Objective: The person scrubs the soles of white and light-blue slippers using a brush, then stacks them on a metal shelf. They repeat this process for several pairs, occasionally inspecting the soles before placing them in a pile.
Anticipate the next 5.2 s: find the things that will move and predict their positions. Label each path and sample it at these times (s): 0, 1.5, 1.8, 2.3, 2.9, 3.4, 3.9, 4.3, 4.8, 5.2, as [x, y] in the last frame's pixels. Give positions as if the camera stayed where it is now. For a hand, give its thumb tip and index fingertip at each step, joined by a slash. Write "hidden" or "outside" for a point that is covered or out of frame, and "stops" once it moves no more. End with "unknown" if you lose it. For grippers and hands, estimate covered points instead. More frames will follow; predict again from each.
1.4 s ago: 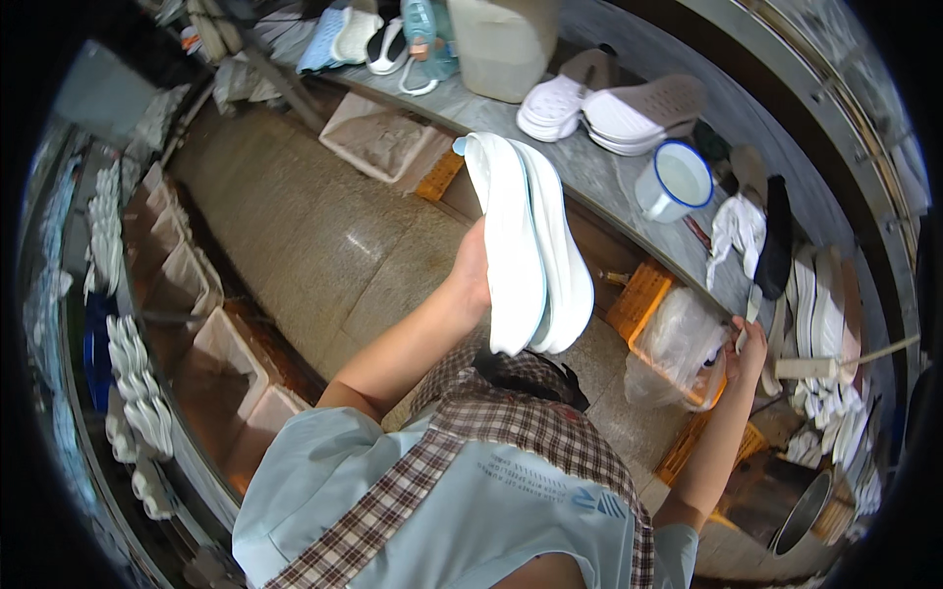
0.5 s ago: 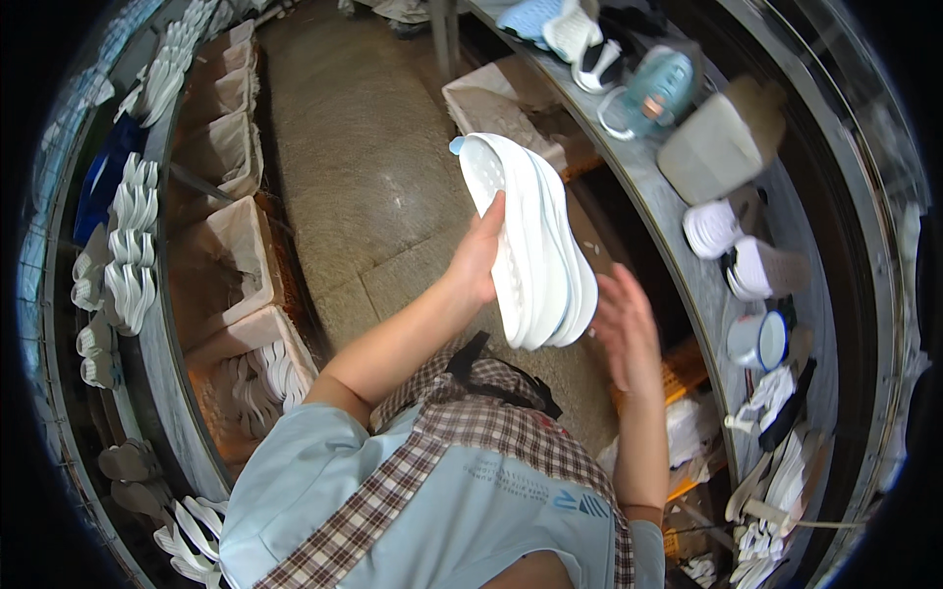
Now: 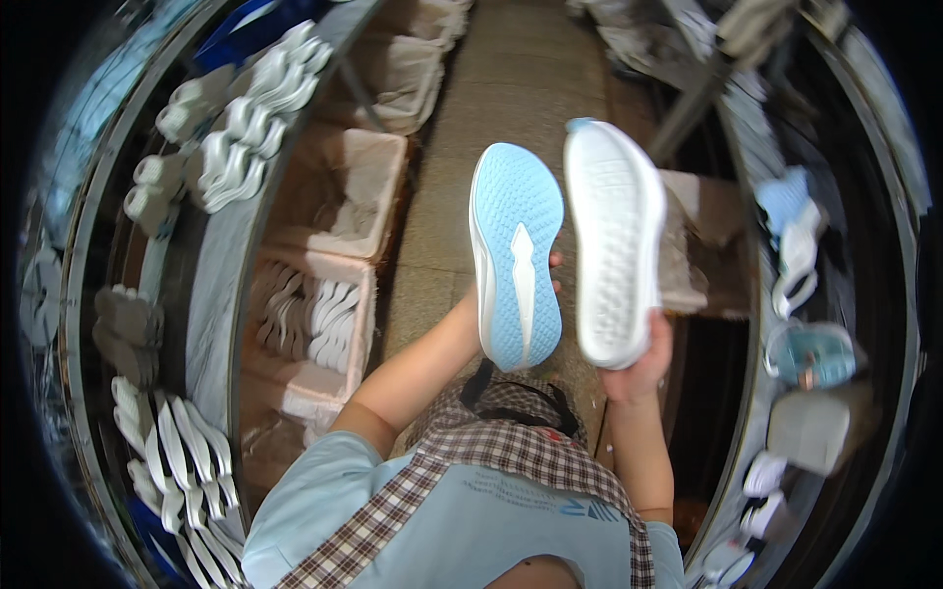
stack of white and light-blue soles: [516, 256] outside outside outside outside outside outside stops
left hand: [515, 235]/[553, 243] outside outside outside outside outside outside outside outside outside
right hand: [652, 313]/[622, 273] outside outside outside outside outside outside outside outside outside

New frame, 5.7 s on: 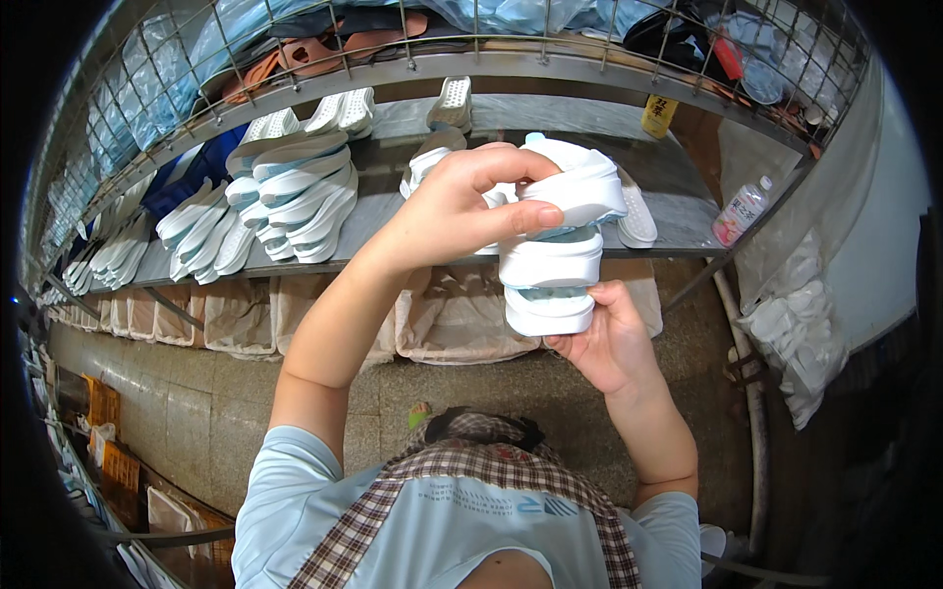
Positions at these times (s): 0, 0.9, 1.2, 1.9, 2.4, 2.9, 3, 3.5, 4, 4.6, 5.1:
stack of white and light-blue soles: [557, 240] [563, 231] [562, 232] [538, 244] [502, 288] [482, 295] [476, 296] [524, 299] [583, 311] [550, 313] [597, 370]
left hand: [558, 221]/[559, 189] [553, 261]/[566, 238] [552, 294]/[566, 259] [510, 221]/[510, 199] [480, 282]/[535, 271] [458, 286]/[523, 273] [452, 287]/[519, 273] [519, 282]/[540, 272] [480, 265]/[532, 261] [542, 291]/[538, 272] [580, 294]/[543, 279]
right hand: [594, 280]/[558, 269] [591, 298]/[560, 274] [589, 304]/[570, 273] [553, 336]/[593, 280] [490, 413]/[512, 347] [631, 392]/[620, 323] [665, 387]/[642, 326] [590, 380]/[593, 319] [623, 362]/[585, 330] [594, 377]/[587, 329] [613, 390]/[602, 365]

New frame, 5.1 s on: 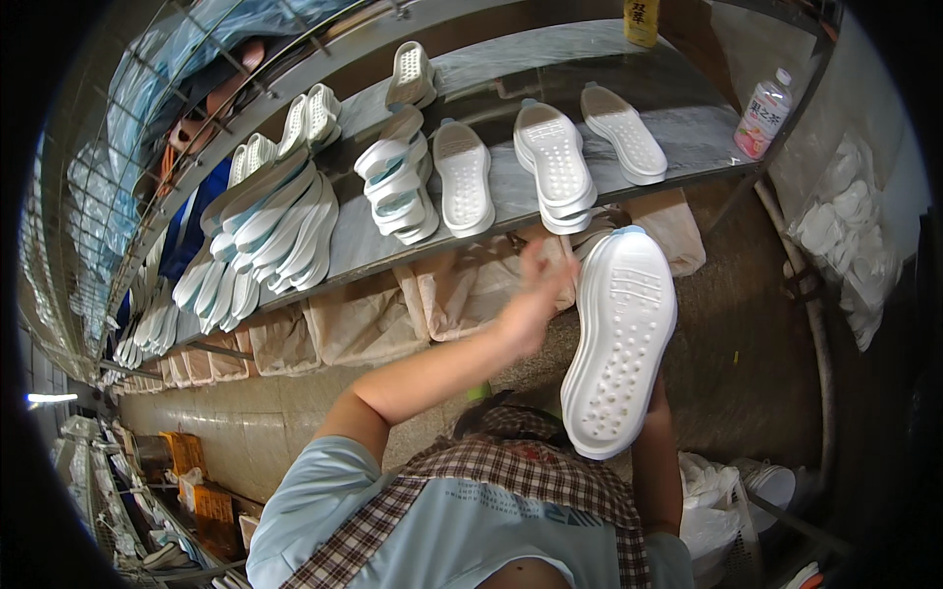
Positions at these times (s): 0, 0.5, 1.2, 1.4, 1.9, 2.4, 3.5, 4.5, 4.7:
stack of white and light-blue soles: [554, 165] [560, 180] [490, 328] [466, 370] [473, 457] [473, 411] [519, 270] [513, 280] [513, 280]
stack of white and light-blue soles: [619, 342] [621, 340] [570, 363] [538, 400] [515, 457] [514, 416] [527, 299] [518, 278] [518, 278]
left hand: [577, 263]/[541, 247] [558, 210]/[553, 203] [482, 404]/[501, 355] [433, 378]/[457, 335] [435, 429]/[486, 405] [427, 405]/[446, 382] [504, 297]/[496, 273] [421, 298]/[414, 270] [357, 104]/[351, 92]
right hand: [637, 365]/[628, 332] [640, 370]/[629, 337] [545, 347]/[540, 325] [513, 377]/[510, 354] [500, 418]/[488, 420] [526, 418]/[516, 410] [514, 452]/[512, 455] [546, 434]/[550, 437] [559, 438]/[564, 441]

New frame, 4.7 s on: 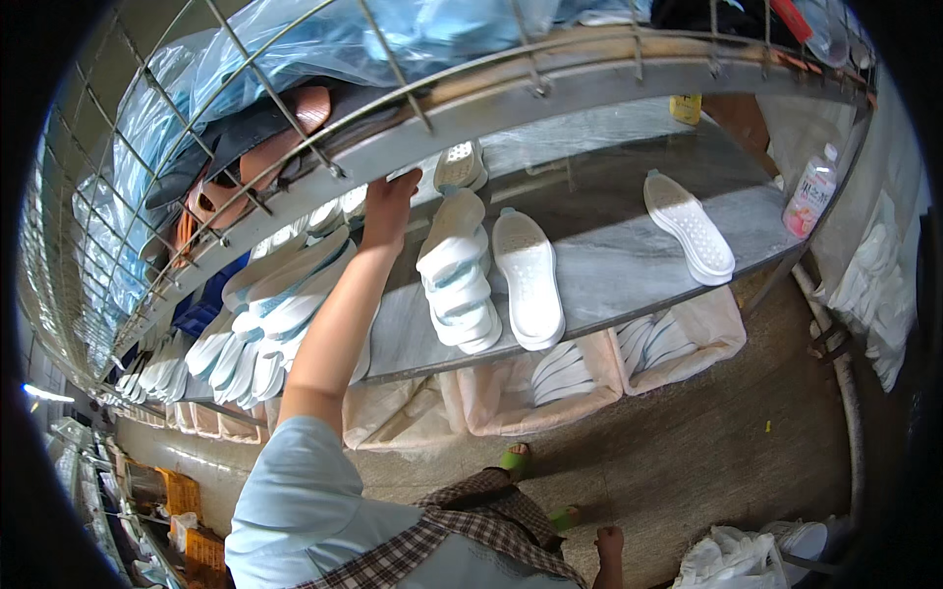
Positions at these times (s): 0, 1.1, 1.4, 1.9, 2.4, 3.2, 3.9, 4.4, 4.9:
stack of white and light-blue soles: [460, 165] [671, 364] [646, 446] [637, 460] [635, 458] [644, 465] [648, 469] [646, 473] [657, 474]
left hand: [412, 183]/[404, 168] [610, 449]/[625, 397] [650, 483]/[662, 396] [621, 457]/[638, 447] [626, 477]/[646, 430] [602, 502]/[639, 448] [595, 498]/[631, 437] [589, 517]/[622, 447] [595, 522]/[627, 470]
right hand: [599, 529]/[603, 531] [732, 460]/[688, 392] [716, 515]/[676, 459] [687, 491]/[638, 472] [695, 506]/[654, 467] outside/[681, 508] outside/[668, 509] [598, 586]/[666, 503] [606, 571]/[667, 490]

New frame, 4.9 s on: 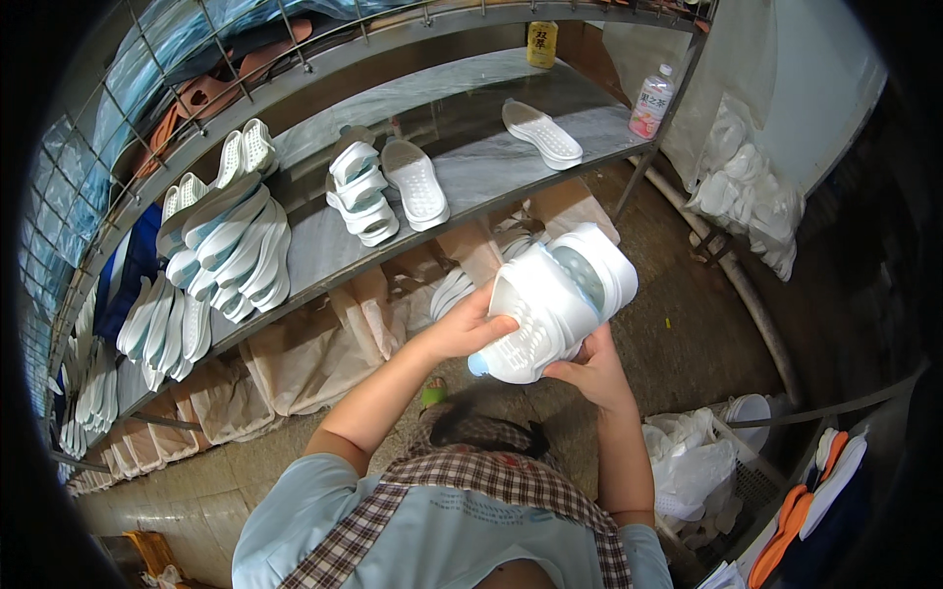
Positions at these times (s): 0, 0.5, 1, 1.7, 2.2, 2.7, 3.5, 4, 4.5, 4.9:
stack of white and light-blue soles: [557, 302] [560, 299] [558, 299] [516, 280] [514, 276] [511, 283] [490, 284] [485, 285] [462, 272] [473, 274]
left hand: [515, 325]/[525, 280] [517, 323]/[523, 278] [517, 312]/[513, 253] [501, 275]/[505, 243] [509, 275]/[506, 232] [505, 289]/[499, 233] [474, 246]/[517, 247] [466, 245]/[518, 245] [435, 252]/[505, 241] [452, 258]/[522, 254]
right hand: [545, 369]/[566, 295] [545, 367]/[566, 290] [539, 356]/[570, 285] [568, 324]/[556, 286] [562, 336]/[558, 298] [551, 365]/[559, 313] [512, 385]/[497, 351] [495, 388]/[501, 341] [647, 349]/[617, 288] [649, 352]/[618, 301]

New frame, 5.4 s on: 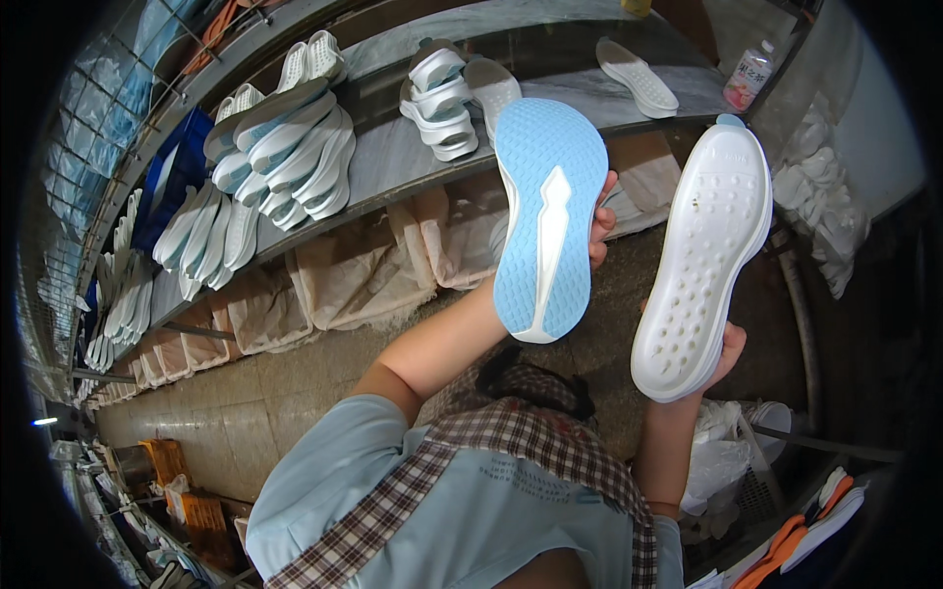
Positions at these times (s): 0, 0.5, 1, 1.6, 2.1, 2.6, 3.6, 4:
stack of white and light-blue soles: [548, 221] [550, 220] [584, 226] [582, 224] [590, 233] [589, 232] [599, 255] [631, 275]
left hand: [534, 176]/[605, 175] [537, 174]/[608, 179] [596, 210]/[630, 204] [592, 199]/[623, 187] [601, 211]/[631, 195] [602, 215]/[632, 197] [607, 246]/[603, 196] [416, 106]/[396, 103]
right hand: [725, 322]/[692, 268] [715, 316]/[680, 259] [566, 333]/[605, 271] [558, 347]/[594, 295] [567, 349]/[630, 297] [563, 351]/[620, 301] [614, 281]/[631, 243] [672, 264]/[628, 243]

